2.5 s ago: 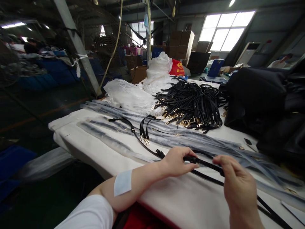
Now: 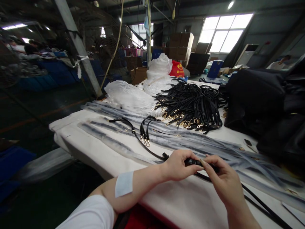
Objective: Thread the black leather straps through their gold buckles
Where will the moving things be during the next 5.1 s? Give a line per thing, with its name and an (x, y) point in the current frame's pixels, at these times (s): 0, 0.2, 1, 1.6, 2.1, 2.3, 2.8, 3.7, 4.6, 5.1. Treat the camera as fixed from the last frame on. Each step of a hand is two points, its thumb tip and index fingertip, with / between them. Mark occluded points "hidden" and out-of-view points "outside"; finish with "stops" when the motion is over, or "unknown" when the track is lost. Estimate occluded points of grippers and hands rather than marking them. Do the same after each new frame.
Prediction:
left hand: (204, 171)/(201, 165) (205, 172)/(202, 167) (204, 169)/(200, 162) (205, 168)/(200, 160) (205, 170)/(201, 165) (204, 169)/(200, 163) (206, 174)/(203, 170) (201, 163)/(200, 158) (202, 164)/(198, 159) (200, 162)/(198, 157)
right hand: (203, 163)/(203, 165) (202, 164)/(202, 167) (203, 164)/(202, 168) (206, 162)/(204, 165) (204, 163)/(204, 167) (203, 163)/(204, 167) (203, 165)/(206, 174) (201, 160)/(200, 164) (204, 162)/(203, 160) (200, 162)/(198, 158)

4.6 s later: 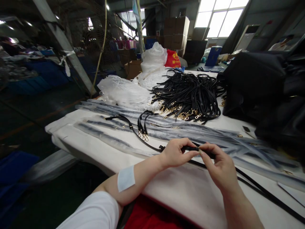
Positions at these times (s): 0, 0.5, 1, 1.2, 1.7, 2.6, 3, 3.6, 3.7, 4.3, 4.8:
black leather strap with gold buckle: (198, 149) (197, 149) (194, 148) (196, 149) (194, 149) (193, 153) (201, 156) (212, 146) (213, 147) (215, 151) (205, 147)
left hand: (200, 154)/(196, 149) (198, 152)/(196, 147) (194, 148)/(196, 148) (194, 149)/(195, 150) (191, 151)/(189, 155) (194, 155)/(184, 160) (196, 146)/(182, 160) (157, 115)/(152, 125) (155, 113)/(150, 121) (217, 138)/(207, 153) (214, 154)/(206, 149)
right hand: (201, 151)/(201, 150) (197, 152)/(196, 148) (195, 150)/(193, 147) (195, 151)/(193, 150) (196, 151)/(193, 150) (195, 154)/(191, 154) (196, 157)/(194, 154) (210, 151)/(212, 147) (210, 151)/(211, 147) (204, 149)/(203, 142) (211, 149)/(206, 143)

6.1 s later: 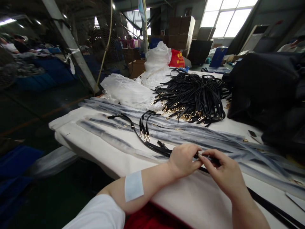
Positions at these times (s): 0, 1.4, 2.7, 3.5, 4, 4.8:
black leather strap with gold buckle: (200, 156) (201, 166) (205, 161) (205, 159) (203, 160) (202, 156)
left hand: (202, 160)/(202, 152) (203, 175)/(205, 166) (205, 169)/(208, 164) (211, 159)/(207, 166) (206, 152)/(205, 165) (207, 162)/(199, 157)
right hand: (202, 156)/(202, 155) (201, 166)/(199, 167) (215, 153)/(210, 151) (200, 162)/(198, 154) (207, 157)/(203, 157) (205, 154)/(204, 164)

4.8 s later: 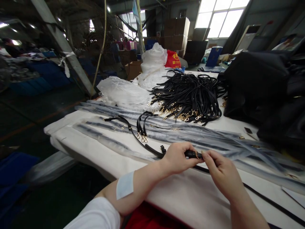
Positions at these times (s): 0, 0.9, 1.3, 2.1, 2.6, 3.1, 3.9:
black leather strap with gold buckle: (198, 155) (199, 157) (203, 159) (204, 163) (204, 161) (202, 164) (207, 164)
left hand: (204, 161)/(196, 157) (202, 163)/(198, 161) (203, 163)/(199, 162) (202, 163)/(195, 173) (207, 165)/(200, 170) (201, 162)/(203, 171) (212, 171)/(207, 161)
right hand: (201, 153)/(201, 162) (202, 155)/(203, 165) (205, 154)/(207, 167) (205, 153)/(205, 161) (205, 152)/(205, 160) (201, 155)/(208, 166) (208, 150)/(204, 152)

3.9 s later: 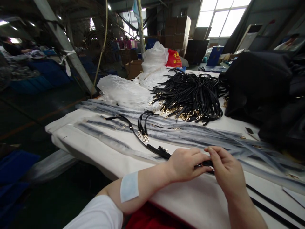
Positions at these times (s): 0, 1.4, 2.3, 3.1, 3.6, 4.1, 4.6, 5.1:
black leather strap with gold buckle: (209, 163) (195, 153) (201, 186) (214, 196) (209, 196) (208, 195) (199, 185) (212, 174)
left hand: (214, 171)/(209, 160) (206, 154)/(202, 173) (204, 192)/(201, 202) (185, 176)/(196, 210) (208, 204)/(211, 216) (209, 201)/(193, 201) (197, 189)/(190, 193) (214, 180)/(212, 182)
right hand: (210, 150)/(205, 151) (251, 124)/(245, 121) (209, 183)/(196, 177) (227, 193)/(218, 176) (217, 188)/(208, 176) (214, 204)/(209, 191) (209, 197)/(198, 187) (218, 171)/(212, 166)

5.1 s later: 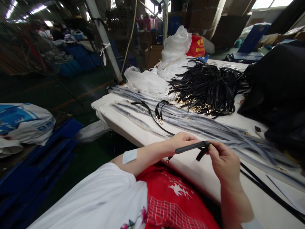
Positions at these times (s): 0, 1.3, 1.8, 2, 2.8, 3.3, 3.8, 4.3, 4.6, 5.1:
black leather strap with gold buckle: (204, 146) (222, 164) (226, 161) (224, 159) (222, 160) (222, 159) (228, 159) (237, 162) (245, 170) (234, 163)
left hand: (203, 145)/(203, 150) (215, 163)/(210, 163) (217, 161)/(213, 162) (219, 159)/(212, 159) (218, 161)/(211, 160) (220, 158)/(214, 159) (223, 161)/(216, 161) (231, 169)/(225, 160) (237, 176)/(234, 169) (231, 168)/(225, 160)
right hand: (209, 145)/(206, 143) (257, 153)/(241, 155) (256, 160)/(244, 156) (238, 161)/(233, 160) (238, 163)/(219, 166) (227, 165)/(219, 165) (239, 165)/(232, 164) (268, 169)/(258, 158) outside/(278, 158) (249, 164)/(247, 180)

